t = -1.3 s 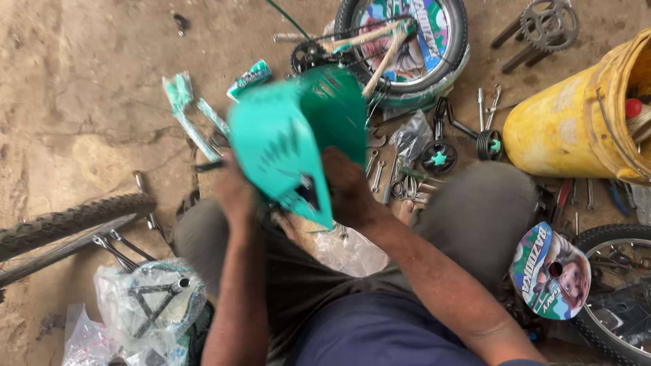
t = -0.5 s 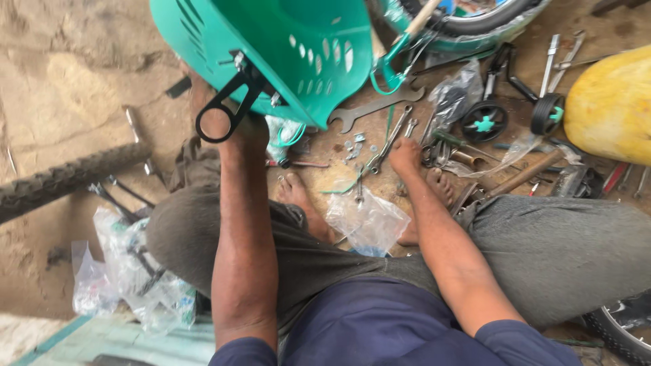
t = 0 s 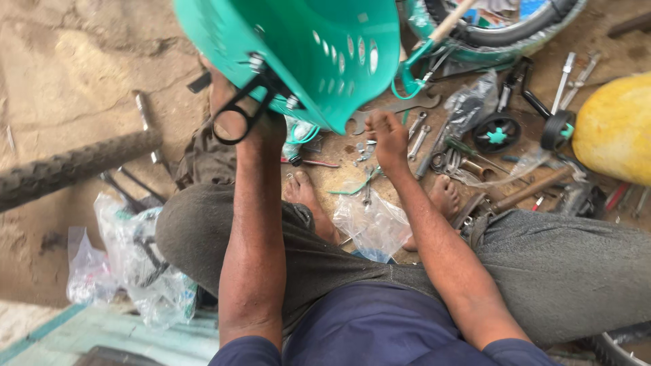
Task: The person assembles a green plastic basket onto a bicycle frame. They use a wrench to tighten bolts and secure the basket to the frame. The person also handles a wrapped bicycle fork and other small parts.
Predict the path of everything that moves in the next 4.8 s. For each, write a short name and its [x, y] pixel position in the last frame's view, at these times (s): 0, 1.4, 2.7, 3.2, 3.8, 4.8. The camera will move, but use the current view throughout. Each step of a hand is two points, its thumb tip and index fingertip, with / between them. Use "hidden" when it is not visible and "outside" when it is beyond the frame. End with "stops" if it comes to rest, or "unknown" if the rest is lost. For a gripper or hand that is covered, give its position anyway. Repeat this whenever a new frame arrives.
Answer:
green plastic basket with black brackets: [295, 56] [381, 68] [411, 57] [287, 31] [266, 38] [215, 117]
left hand: [259, 59]/[256, 60] [351, 69]/[370, 67] [351, 54]/[376, 43] [249, 65]/[261, 48] [240, 86]/[253, 69] [213, 120]/[227, 108]
right hand: [377, 119]/[373, 120] outside/[631, 142] [478, 132]/[488, 125] [409, 93]/[401, 97] [386, 81]/[388, 78] [402, 109]/[401, 107]

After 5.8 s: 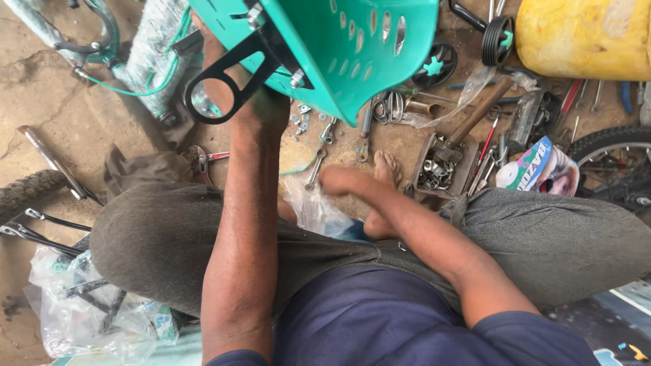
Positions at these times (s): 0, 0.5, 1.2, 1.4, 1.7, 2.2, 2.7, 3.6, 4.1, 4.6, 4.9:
green plastic basket with black brackets: [320, 53] [292, 54] [306, 54] [352, 80] [385, 67] [425, 153] [427, 148] [433, 149] [437, 153] [442, 146] [438, 143]
left hand: [200, 26]/[241, 4] [177, 40]/[218, 23] [208, 58]/[235, 54] [255, 61]/[279, 63] [290, 47]/[310, 53] [369, 105]/[382, 104] [374, 101]/[383, 109] [375, 97]/[386, 111] [373, 103]/[377, 129] [379, 102]/[387, 128] [374, 105]/[387, 117]
right hand: [330, 189]/[328, 185] [350, 120]/[355, 113] [373, 40]/[375, 35] [513, 0]/outside outside [418, 138]/[408, 121] [419, 136]/[413, 128] [429, 149]/[431, 146] [404, 161]/[396, 151] [405, 152]/[403, 141] [409, 135]/[409, 137]

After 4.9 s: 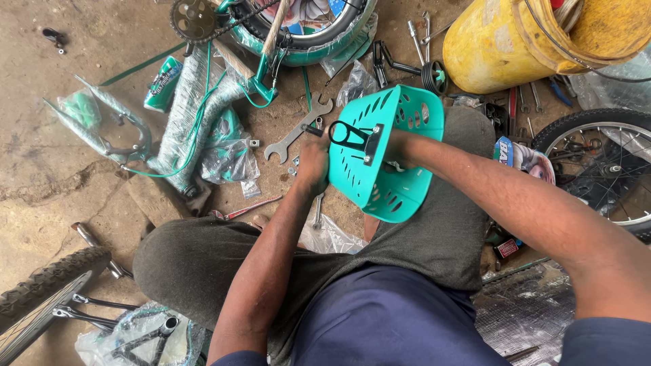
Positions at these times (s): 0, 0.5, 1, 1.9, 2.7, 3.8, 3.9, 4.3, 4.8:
left hand: [330, 134]/[342, 142] [335, 136]/[344, 140] [332, 134]/[345, 139] [330, 132]/[343, 136] [329, 130]/[342, 140] [339, 145]/[344, 146] [341, 148]/[345, 146] [341, 148]/[350, 144] [335, 134]/[345, 145]
right hand: [365, 153]/[367, 155] [381, 151]/[376, 147] [375, 156]/[373, 151] [376, 148]/[376, 147] [368, 156]/[369, 158] [366, 197]/[358, 190] [366, 194]/[361, 186] [373, 159]/[367, 151] [379, 131]/[380, 124]

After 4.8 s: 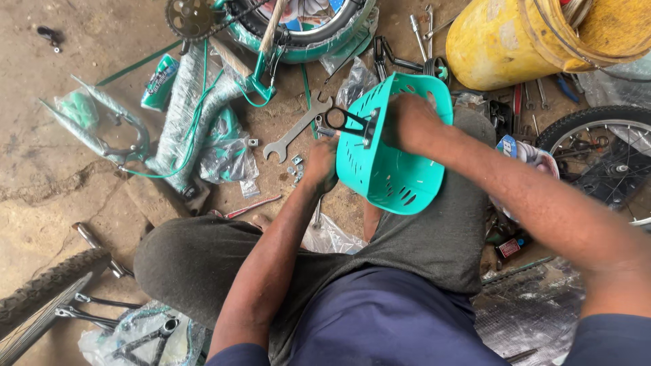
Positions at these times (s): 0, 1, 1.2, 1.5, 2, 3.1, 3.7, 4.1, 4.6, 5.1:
green plastic basket with black brackets: [393, 142] [390, 142] [390, 140] [391, 141] [380, 152] [342, 144] [350, 143] [348, 152] [333, 140] [350, 130]
left hand: [339, 130]/[348, 141] [338, 134]/[343, 141] [338, 133]/[343, 138] [335, 130]/[344, 140] [316, 127]/[324, 144] [284, 118]/[288, 132] [287, 112]/[290, 129] [306, 157]/[292, 147] [284, 131]/[270, 126] [284, 99]/[294, 118]
right hand: [384, 127]/[384, 120] [381, 139]/[377, 137] [378, 139]/[375, 136] [368, 148]/[365, 143] [337, 179]/[331, 167] [307, 144]/[297, 134] [306, 175]/[292, 168] [419, 146]/[385, 119] [385, 144]/[354, 118] [363, 144]/[345, 135]

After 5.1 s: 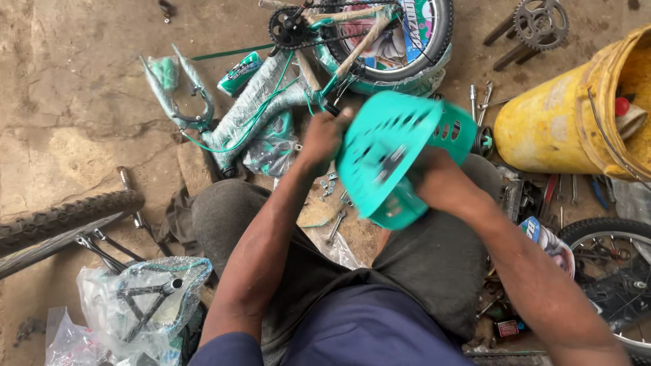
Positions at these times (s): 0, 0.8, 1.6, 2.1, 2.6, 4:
green plastic basket with black brackets: [402, 156] [427, 147] [431, 149] [429, 145] [433, 145] [423, 117]
left hand: [351, 111]/[353, 130] [376, 109]/[384, 120] [386, 110]/[391, 124] [383, 113]/[387, 121] [383, 114]/[388, 123] [351, 92]/[355, 105]
right hand: [411, 171]/[396, 158] [403, 134]/[401, 122] [416, 148]/[411, 141] [439, 141]/[439, 139] [424, 133]/[418, 128] [425, 125]/[416, 120]

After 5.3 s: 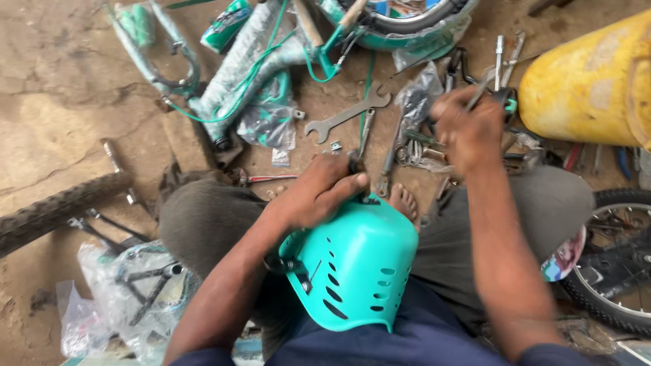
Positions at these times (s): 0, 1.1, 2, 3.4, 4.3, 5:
green plastic basket with black brackets: [351, 261] [371, 279] [372, 279] [375, 283] [366, 231] [354, 206]
small silver wrench: [478, 94] [404, 190] [390, 187] [396, 193] [438, 161] [437, 186]
left hand: [364, 175]/[357, 182] [364, 201]/[350, 210] [367, 203]/[355, 209] [364, 208]/[351, 211] [365, 187]/[359, 185] [335, 193]/[336, 175]
right hand: [440, 120]/[448, 118] [390, 217]/[388, 210] [382, 220]/[385, 211] [379, 222]/[382, 211] [438, 164]/[415, 166] [446, 215]/[435, 179]

